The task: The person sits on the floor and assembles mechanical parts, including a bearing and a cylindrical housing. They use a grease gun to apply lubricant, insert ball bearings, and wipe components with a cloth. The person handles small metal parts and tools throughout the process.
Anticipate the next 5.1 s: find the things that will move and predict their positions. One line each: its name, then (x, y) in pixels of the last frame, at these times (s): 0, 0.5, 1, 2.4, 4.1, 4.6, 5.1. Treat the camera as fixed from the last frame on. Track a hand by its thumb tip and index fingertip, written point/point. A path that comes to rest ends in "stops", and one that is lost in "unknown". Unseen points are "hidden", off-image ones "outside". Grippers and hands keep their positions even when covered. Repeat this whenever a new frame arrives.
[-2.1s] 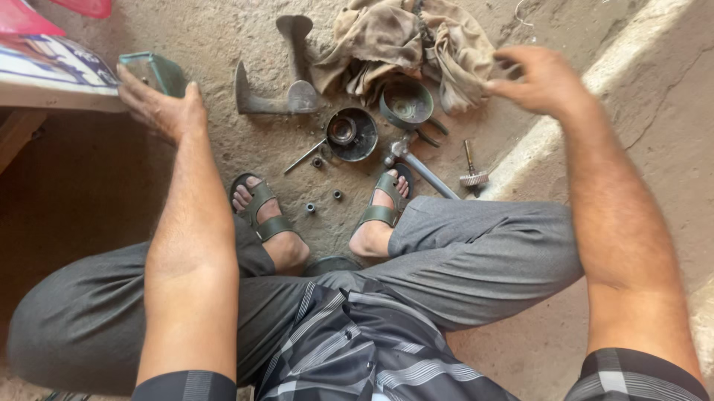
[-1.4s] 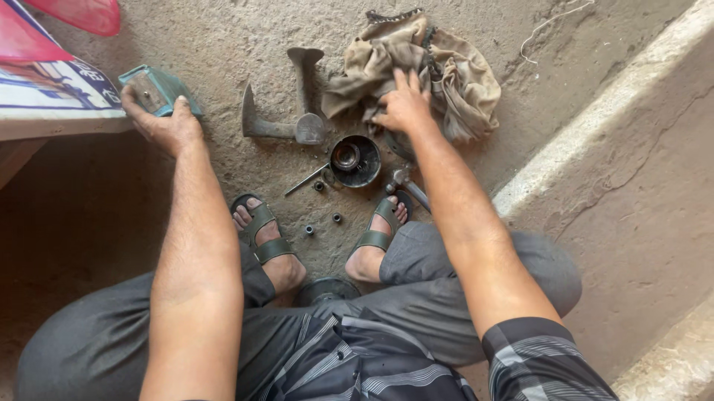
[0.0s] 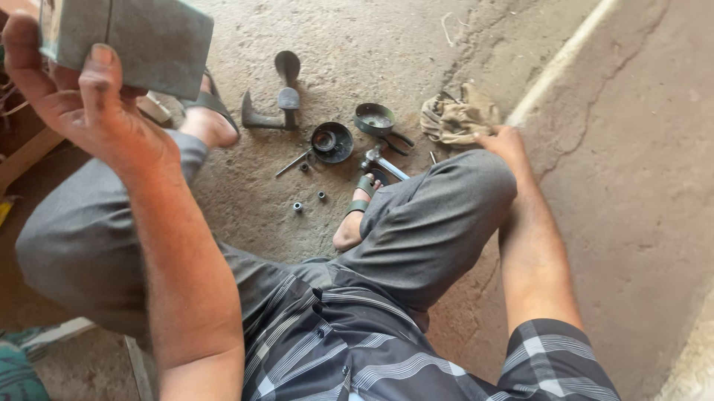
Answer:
tall teal plastic box body: (156, 42) (265, 85) (343, 117) (312, 201) (293, 227) stops
shallow teal plastic box lid: (76, 28) (223, 53) (326, 96) (307, 199) (290, 221) stops
dirty beige cloth: (457, 118) (463, 140) (467, 158) (438, 206) stops
thin white string: (448, 28) (448, 28) (448, 28) (313, 76) outside hidden hidden
left hand: (113, 65)/(25, 30) (231, 78)/(178, 44) (319, 133)/(286, 87) (313, 223)/(298, 188) outside unknown
right hand: (476, 137)/(488, 130) (470, 187)/(471, 179) (496, 145)/(500, 133) (349, 82)/(344, 85) (399, 154)/(393, 128) (379, 197)/(372, 179) (395, 166)/(402, 149)

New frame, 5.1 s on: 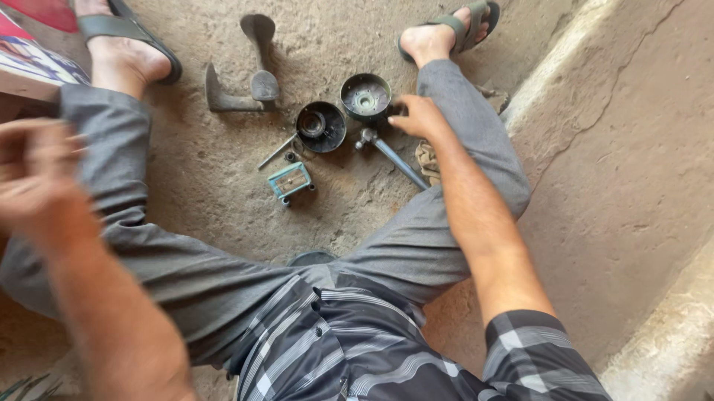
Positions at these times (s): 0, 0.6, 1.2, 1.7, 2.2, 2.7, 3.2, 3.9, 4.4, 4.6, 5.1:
tall teal plastic box body: (292, 186) (289, 160) (249, 150) (263, 143) (286, 151) (313, 171) (345, 144) (349, 116) (352, 124) (357, 125) (366, 119)
shallow teal plastic box lid: (289, 180) (282, 158) (240, 147) (254, 141) (268, 149) (290, 171) (314, 149) (333, 126) (336, 133) (339, 134) (318, 147)
right hand: (390, 119)/(396, 100) (351, 123)/(362, 124) (319, 156)/(324, 143) (330, 157)/(337, 141) (300, 185)/(302, 130) (318, 198)/(301, 144) (349, 179)/(339, 110) (372, 150)/(335, 91) (373, 156)/(349, 99) (373, 156)/(356, 98) (364, 149)/(379, 85)

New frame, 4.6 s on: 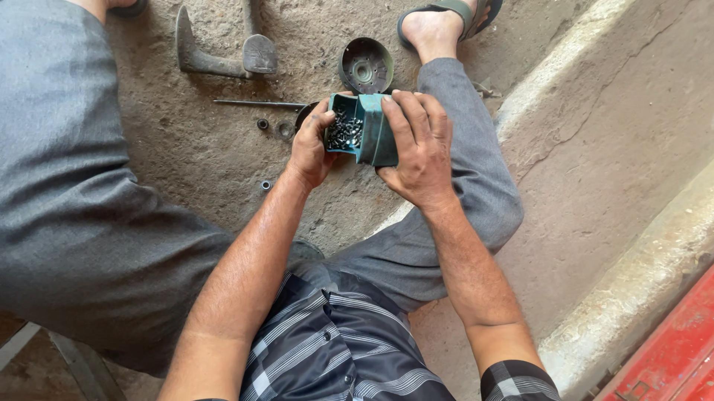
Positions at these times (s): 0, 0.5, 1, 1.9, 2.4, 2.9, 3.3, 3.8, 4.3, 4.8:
tall teal plastic box body: (380, 130) (388, 113) outside (382, 36) stops
shallow teal plastic box lid: (345, 125) (311, 128) (234, 145) (240, 159) stops
black round housing with central bearing: (306, 118) (306, 118) (306, 118) (306, 118) (324, 118) (325, 127) (340, 149) (346, 164) (356, 172) (356, 172)
left hand: (332, 114)/(350, 94) (290, 119)/(299, 107) (224, 138)/(216, 130) (279, 135)/(273, 124) (287, 159)/(282, 126) (290, 123)/(283, 116) (144, 110)/(128, 100) unknown
right hand: (385, 161)/(386, 100) (370, 147)/(399, 80) (361, 24)/outside (356, 108)/(363, 109) (337, 134)/(348, 125) (336, 128)/(344, 127) (345, 132)/(352, 129) (355, 132)/(359, 132) (368, 127)/(369, 127) (417, 163)/(406, 149)

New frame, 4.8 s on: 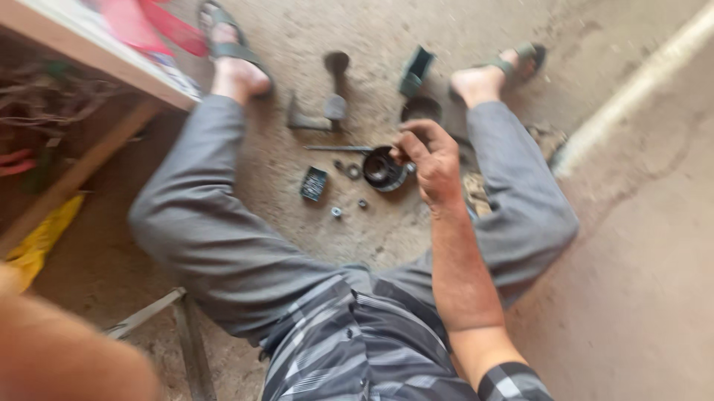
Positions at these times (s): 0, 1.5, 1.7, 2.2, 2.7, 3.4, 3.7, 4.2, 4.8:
orange oil can with long spout: hidden (422, 157) (419, 152) (420, 153) (428, 156) (408, 169) (396, 180) (382, 192) (375, 198)
small steel bushing: (336, 212) (336, 212) (336, 212) (336, 212) (336, 212) (343, 189) (346, 178) (353, 158) (342, 143)
left hand: (256, 25)/(256, 33) (366, 169)/(360, 157) (368, 158)/(364, 145) (494, 302)/(540, 296) (533, 291)/(566, 293) (337, 205)/(330, 195) (339, 207)/(332, 195) (349, 164)/(354, 148) (340, 143)/(342, 135)
right hand: (408, 138)/(404, 132) (418, 171)/(420, 172) (425, 165)/(420, 169) (439, 160)/(424, 170) (449, 163)/(432, 170) (414, 179)/(408, 186) (402, 186)/(397, 194) (390, 206)/(386, 210) (378, 217)/(376, 218)

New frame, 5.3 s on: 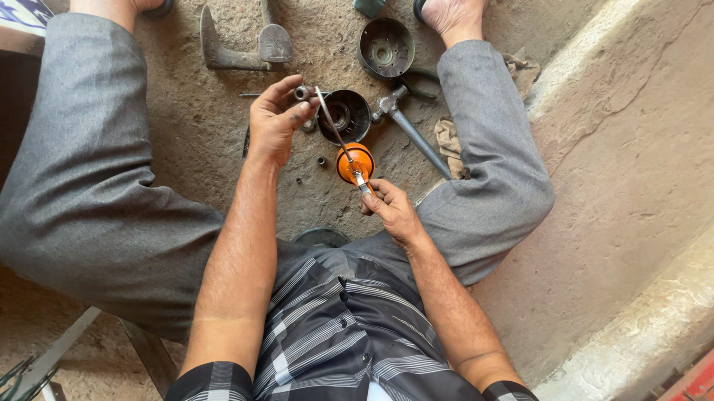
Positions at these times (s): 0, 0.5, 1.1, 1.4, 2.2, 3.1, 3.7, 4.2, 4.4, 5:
orange oil can with long spout: (355, 163) (360, 158) (376, 162) (389, 151) (404, 151) (403, 147) outside (568, 239) (566, 236) (544, 218)
black round housing with central bearing: (345, 117) (345, 117) (345, 117) (345, 117) (302, 105) (363, 145) stops
small steel bushing: (301, 94) (300, 96) (253, 62) hidden hidden (314, 131) hidden hidden hidden hidden
left hand: (308, 105)/(299, 78) (319, 97)/(312, 81) (264, 72)/(249, 59) (279, 106)/(274, 99) (288, 126)/(286, 137) (299, 112)/(315, 125) (323, 168)/(317, 151) (309, 148)/(315, 149) (313, 145)/(316, 150) (303, 136)/(291, 121)
right hand: (366, 195)/(360, 187) (374, 195)/(367, 184) (382, 183)/(376, 184) (397, 173)/(390, 173) (417, 175)/(406, 174) (415, 170)/(404, 169) (684, 291)/(657, 257) (560, 260)/(548, 251) (556, 249)/(546, 242) (548, 230)/(561, 237)

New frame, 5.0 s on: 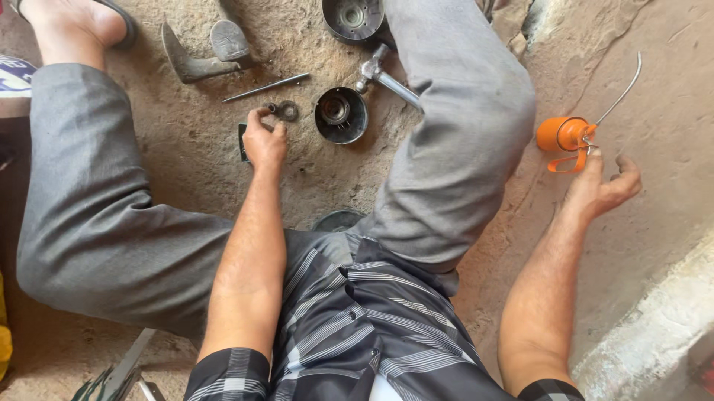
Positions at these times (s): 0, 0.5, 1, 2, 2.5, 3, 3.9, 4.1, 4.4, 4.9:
orange oil can with long spout: (563, 135) (563, 135) (563, 135) (563, 135) (563, 135) (576, 138) (544, 137) (554, 143) (590, 130) (338, 143)
small steel bushing: hidden hidden hidden (303, 115) (295, 108) (288, 102) (290, 133) (309, 142) (290, 126) (255, 95)
small steel bushing: hidden hidden hidden (305, 129) (294, 129) (284, 130) (309, 163) (326, 167) hidden hidden
small dark metal bushing: (271, 109) (268, 104) (320, 118) (484, 161) hidden hidden (507, 173) (507, 173) hidden hidden
left hand: (283, 125)/(269, 114) (281, 105)/(267, 97) (370, 186)/(378, 171) (263, 102)/(305, 95) (274, 100)/(289, 105) (275, 104)/(287, 89) (286, 122)/(296, 122) (305, 131)/(312, 125) (298, 110)/(316, 99) (237, 94)/(254, 95)
right hand: (597, 151)/(619, 155) (584, 148)/(612, 150) (383, 199)/(394, 172) (465, 146)/(476, 134) (580, 127)/(619, 131) (582, 151)/(610, 158) (562, 157)/(585, 152) (561, 162)/(574, 157) (584, 146)/(589, 149) (374, 170)/(360, 164)

